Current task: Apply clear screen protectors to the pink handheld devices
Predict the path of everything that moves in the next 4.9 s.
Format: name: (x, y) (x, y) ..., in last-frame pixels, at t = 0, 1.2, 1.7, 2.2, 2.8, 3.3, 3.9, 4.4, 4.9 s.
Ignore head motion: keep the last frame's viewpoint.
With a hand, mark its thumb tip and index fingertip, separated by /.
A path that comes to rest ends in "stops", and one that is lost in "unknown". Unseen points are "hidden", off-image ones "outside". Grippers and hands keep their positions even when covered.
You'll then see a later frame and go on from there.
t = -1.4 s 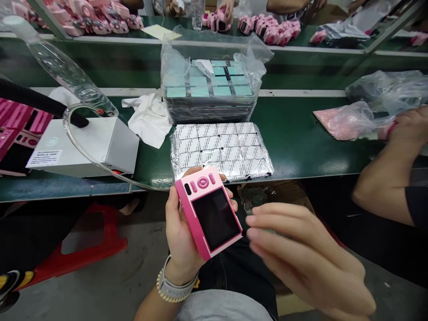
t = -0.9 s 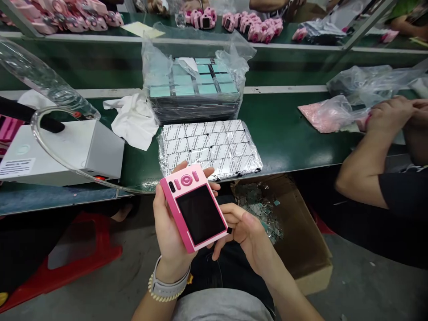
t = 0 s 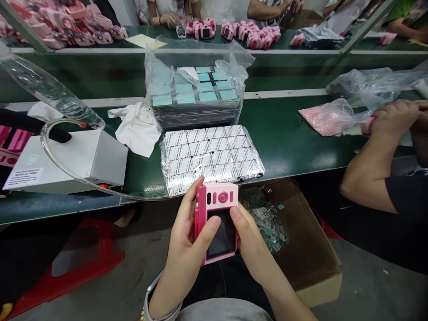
pink handheld device: (217, 223) (216, 204) (216, 203) (214, 207) (212, 214) stops
left hand: (213, 212)/(199, 180) (211, 187)/(208, 173) (220, 218)/(206, 174) (216, 209)/(206, 177) (204, 198)/(203, 177) (204, 199)/(205, 177) (214, 205)/(212, 180) (212, 210)/(212, 183) (209, 200)/(212, 182)

